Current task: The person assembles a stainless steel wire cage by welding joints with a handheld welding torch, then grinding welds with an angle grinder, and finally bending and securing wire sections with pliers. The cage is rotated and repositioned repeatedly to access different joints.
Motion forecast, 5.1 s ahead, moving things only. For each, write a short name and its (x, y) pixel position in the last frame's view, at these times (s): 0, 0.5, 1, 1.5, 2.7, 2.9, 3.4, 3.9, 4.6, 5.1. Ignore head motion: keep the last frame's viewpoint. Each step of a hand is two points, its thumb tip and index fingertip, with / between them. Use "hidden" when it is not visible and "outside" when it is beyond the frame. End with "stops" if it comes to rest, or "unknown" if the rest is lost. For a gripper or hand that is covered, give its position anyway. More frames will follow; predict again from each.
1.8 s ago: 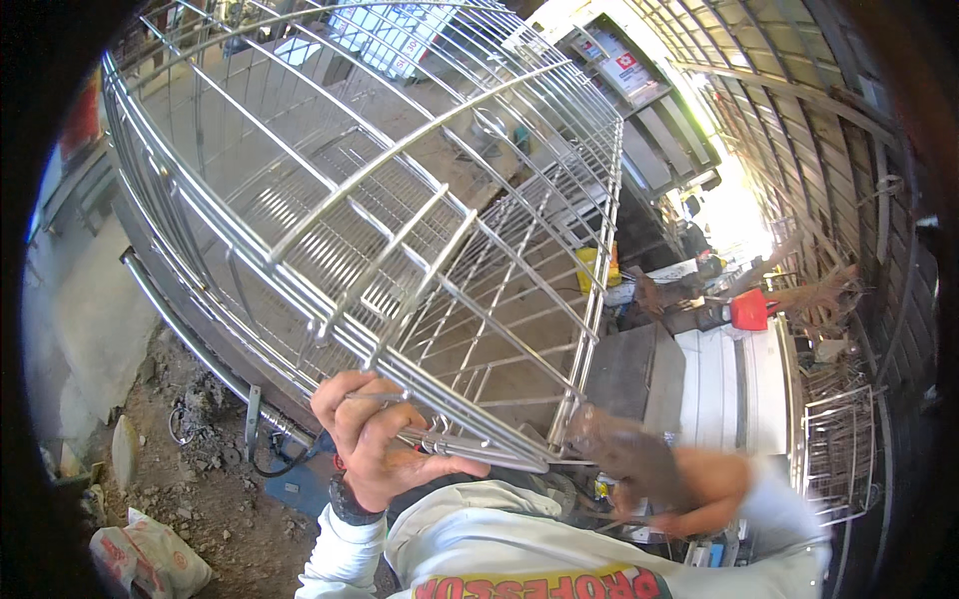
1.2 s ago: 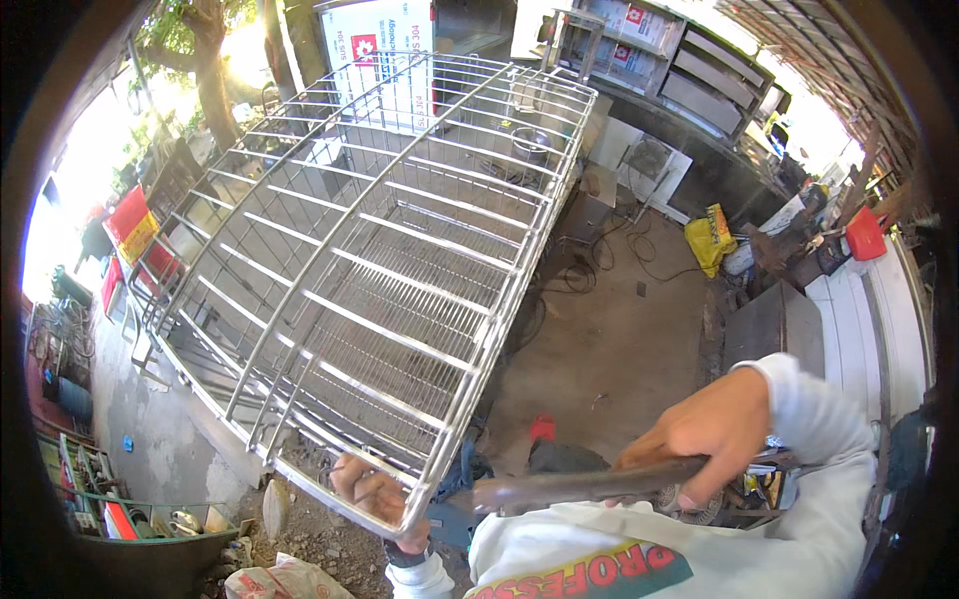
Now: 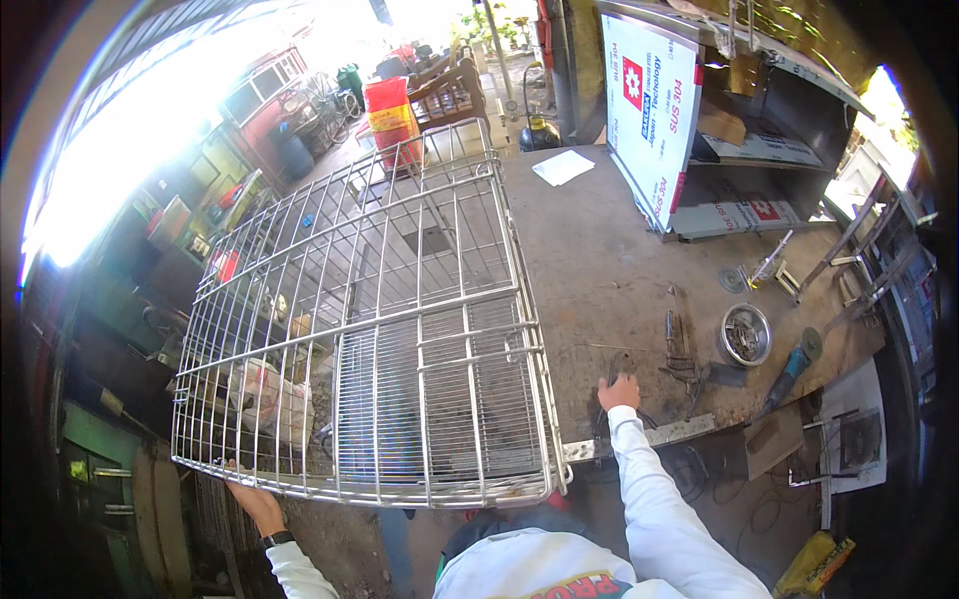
stainless steel wire cage: (375, 329) (424, 349) (476, 326) (446, 355) (387, 357) (387, 357) (410, 339) (438, 361) (401, 354) (401, 354)
teal angle grinder: (791, 371) (791, 371) (791, 371) (791, 371) (791, 371) (791, 371) (791, 371) (791, 371) (764, 461) (476, 583)
dark metal pliers: (617, 368) hidden hidden hidden hidden hidden (610, 405) hidden hidden hidden
left hand: (227, 474)/(226, 457) (360, 498)/(371, 492) (365, 389)/(377, 383) (332, 268)/(347, 264) (156, 399)/(156, 378) (312, 491)/(276, 451) (236, 464)/(225, 441) (394, 519)/(330, 480) (571, 513)/(565, 502) outside/(581, 534)
right hand: (598, 379)/(619, 370) (571, 299)/(557, 289) (655, 311)/(656, 302) (467, 459)/(503, 412) (463, 498)/(463, 486) (456, 525)/(456, 512) (631, 514)/(631, 504) (781, 390)/(790, 384) (760, 457)/(766, 447) (550, 587)/(616, 563)

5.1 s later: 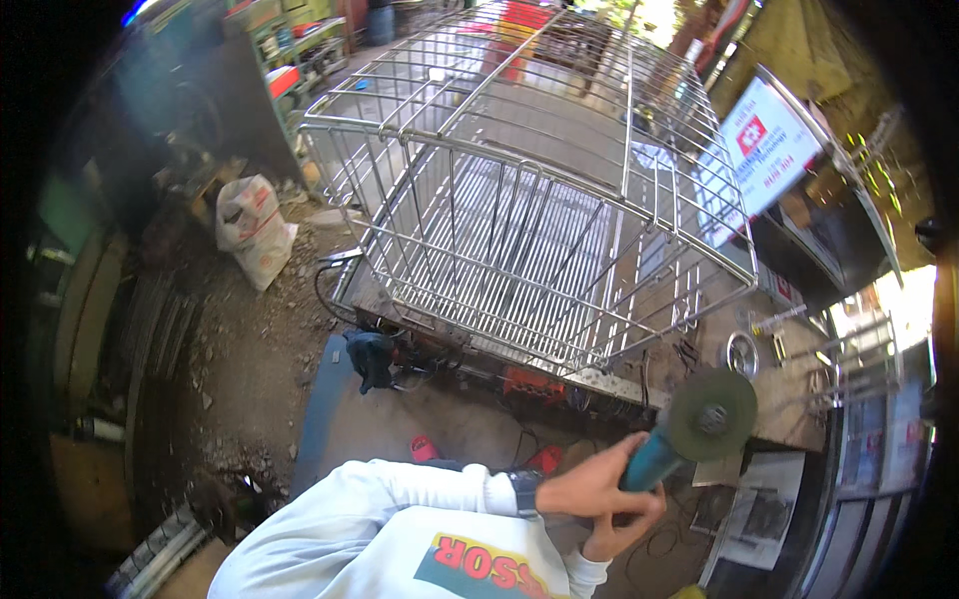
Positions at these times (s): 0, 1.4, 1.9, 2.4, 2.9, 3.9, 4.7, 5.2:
teal angle grinder: (677, 439) (602, 360) (462, 304) (487, 347) (503, 342) (499, 346) (516, 358) (509, 355)
left hand: (656, 502)/(656, 437) (546, 495)/(562, 448) (492, 495)/(521, 460) (514, 493)/(539, 456) (515, 494)/(534, 456) (515, 497)/(535, 462) stops
right hand: (601, 499)/(655, 483) (613, 462)/(580, 400) (565, 457)/(538, 403) (574, 460)/(548, 399) (568, 457)/(544, 396) (573, 462)/(549, 405) unknown

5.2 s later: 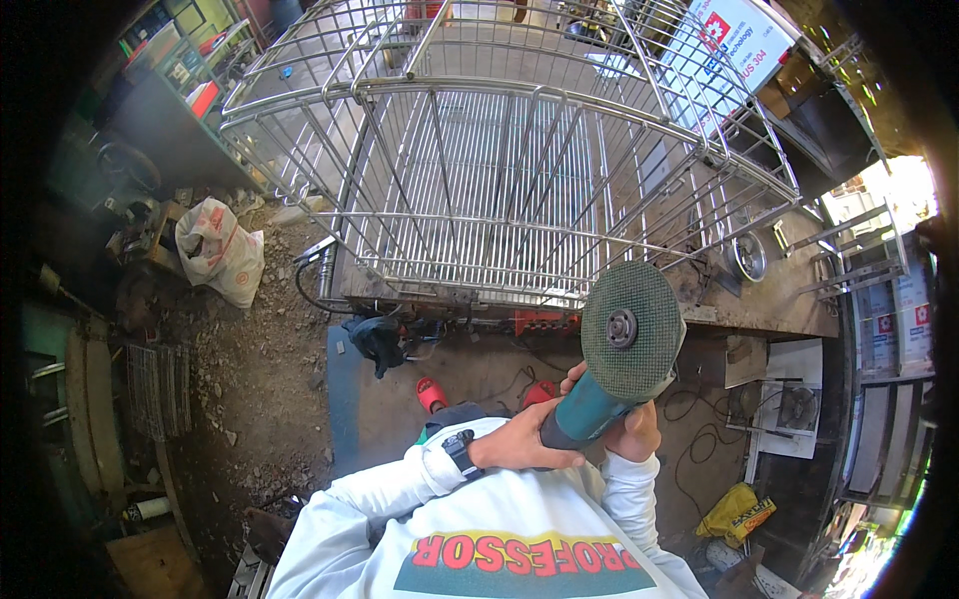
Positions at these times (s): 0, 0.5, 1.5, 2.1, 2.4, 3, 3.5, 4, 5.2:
teal angle grinder: (608, 371) (607, 371) (656, 299) (659, 265) (657, 263) (659, 255) (655, 251) (648, 249) (490, 254)
left hand: (578, 464)/(584, 418) (576, 463)/(582, 418) (628, 432)/(634, 370) (653, 418)/(654, 361) (647, 419)/(653, 372) (656, 414)/(660, 367) (652, 414)/(656, 362) (652, 407)/(651, 352) (419, 383)/(446, 363)
right hand: (638, 418)/(589, 358) (639, 417)/(589, 355) (735, 356)/(629, 295) (627, 318)/(649, 256) (624, 312)/(668, 239) (624, 303)/(670, 229) (621, 302)/(654, 233) (618, 301)/(653, 224) (391, 315)/(547, 271)

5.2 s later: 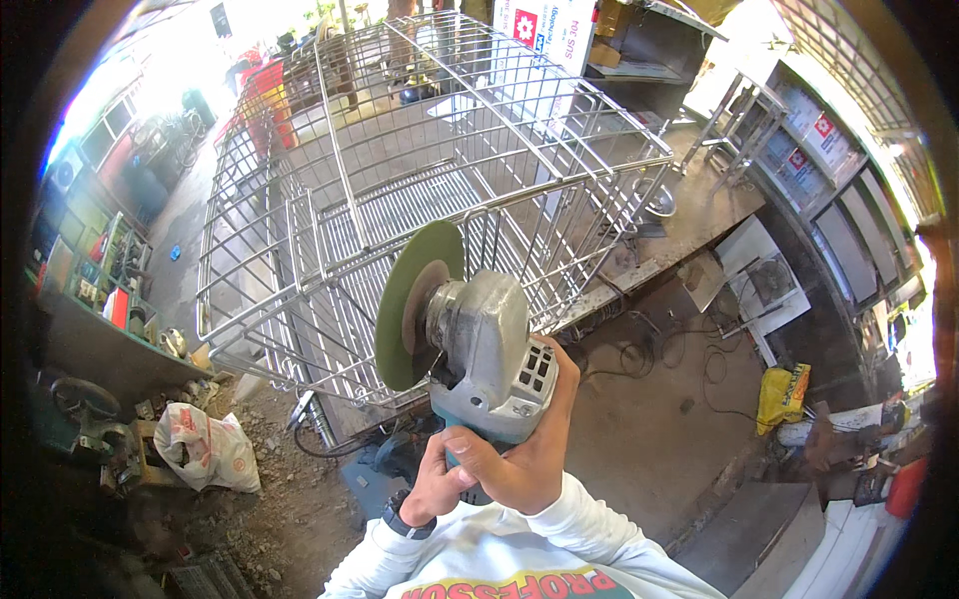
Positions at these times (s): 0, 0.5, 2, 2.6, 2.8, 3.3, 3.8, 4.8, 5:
teal angle grinder: (472, 347) (471, 339) (436, 340) (460, 357) (531, 371) (573, 293) (569, 286) (571, 278) (571, 277)
left hand: (475, 472)/(481, 445) (470, 473)/(476, 449) (422, 460)/(451, 399) (454, 475)/(465, 425) (526, 461)/(510, 422) (617, 397)/(556, 350) (613, 385)/(543, 335) (629, 368)/(563, 324) (631, 369)/(562, 327)
right hand: (442, 439)/(529, 341) (439, 435)/(527, 337) (380, 449)/(515, 343) (430, 452)/(531, 352) (530, 430)/(552, 335) (649, 276)/(548, 298) (624, 290)/(575, 272) (610, 286)/(570, 257) (617, 281)/(576, 256)

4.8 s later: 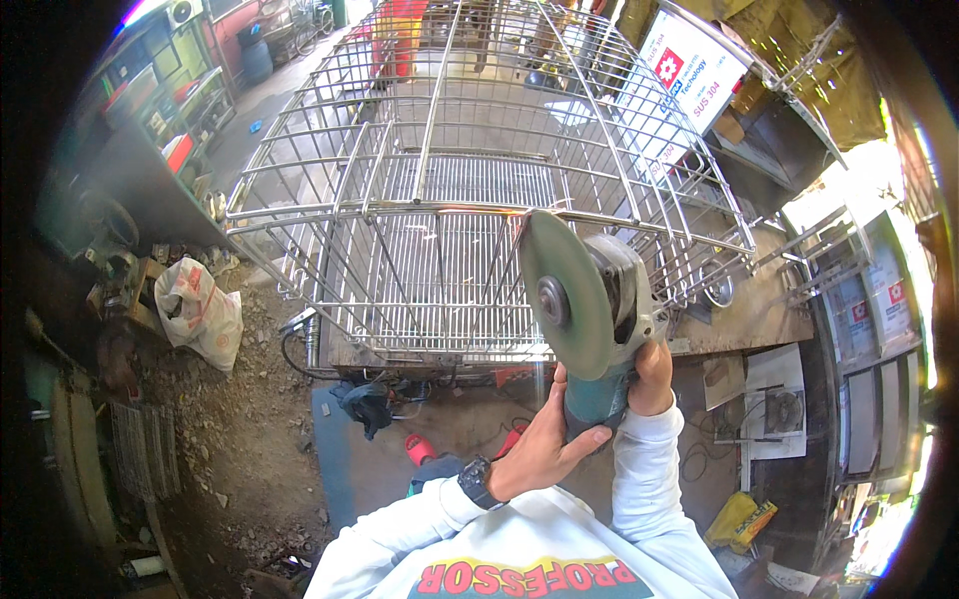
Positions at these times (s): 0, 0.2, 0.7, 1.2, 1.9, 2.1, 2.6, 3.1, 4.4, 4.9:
teal angle grinder: (596, 322) (598, 322) (631, 400) (695, 409) (710, 384) (714, 385) (744, 360) (703, 415) (605, 331) (600, 327)
left hand: (607, 433)/(569, 360) (609, 435)/(566, 363) (548, 439)/(544, 408) (506, 284)/(466, 252) (496, 282)/(456, 263) (495, 282)/(453, 263) (702, 468)/(677, 396) (604, 516)/(630, 448) (518, 453)/(557, 374) (521, 447)/(556, 381)
right hand: (628, 348)/(606, 301) (637, 347)/(612, 304) (665, 422)/(606, 380) (721, 428)/(688, 385) (741, 395)/(699, 357) (748, 396)/(702, 356) (784, 394)/(732, 323) (696, 479)/(680, 381) (494, 374)/(532, 353) (496, 370)/(532, 351)

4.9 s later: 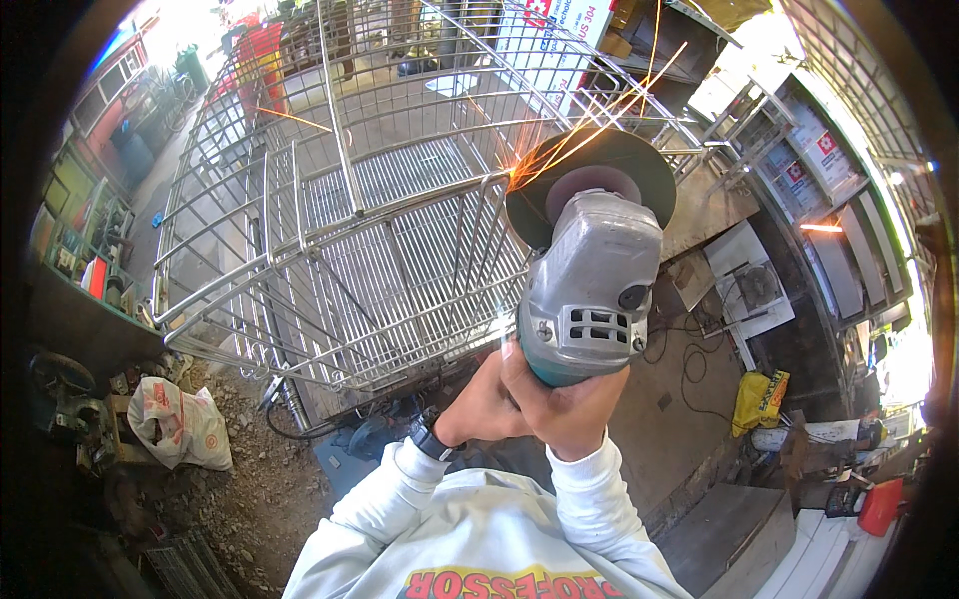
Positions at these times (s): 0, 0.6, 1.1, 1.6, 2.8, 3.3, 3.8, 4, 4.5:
teal angle grinder: (589, 270) (648, 274) (614, 269) (595, 273) (587, 260) (589, 258) (613, 258) (660, 323) (664, 285)
left hand: (558, 417)/(562, 339) (505, 392)/(450, 311) (400, 332)/(398, 273) unknown
right hand: (510, 353)/(537, 320) (540, 351)/(587, 304) (531, 359)/(565, 314) (511, 372)/(556, 309) (506, 364)/(558, 294) (511, 357)/(559, 291) (538, 358)/(578, 297) (621, 371)/(622, 322) (677, 288)/(646, 271)

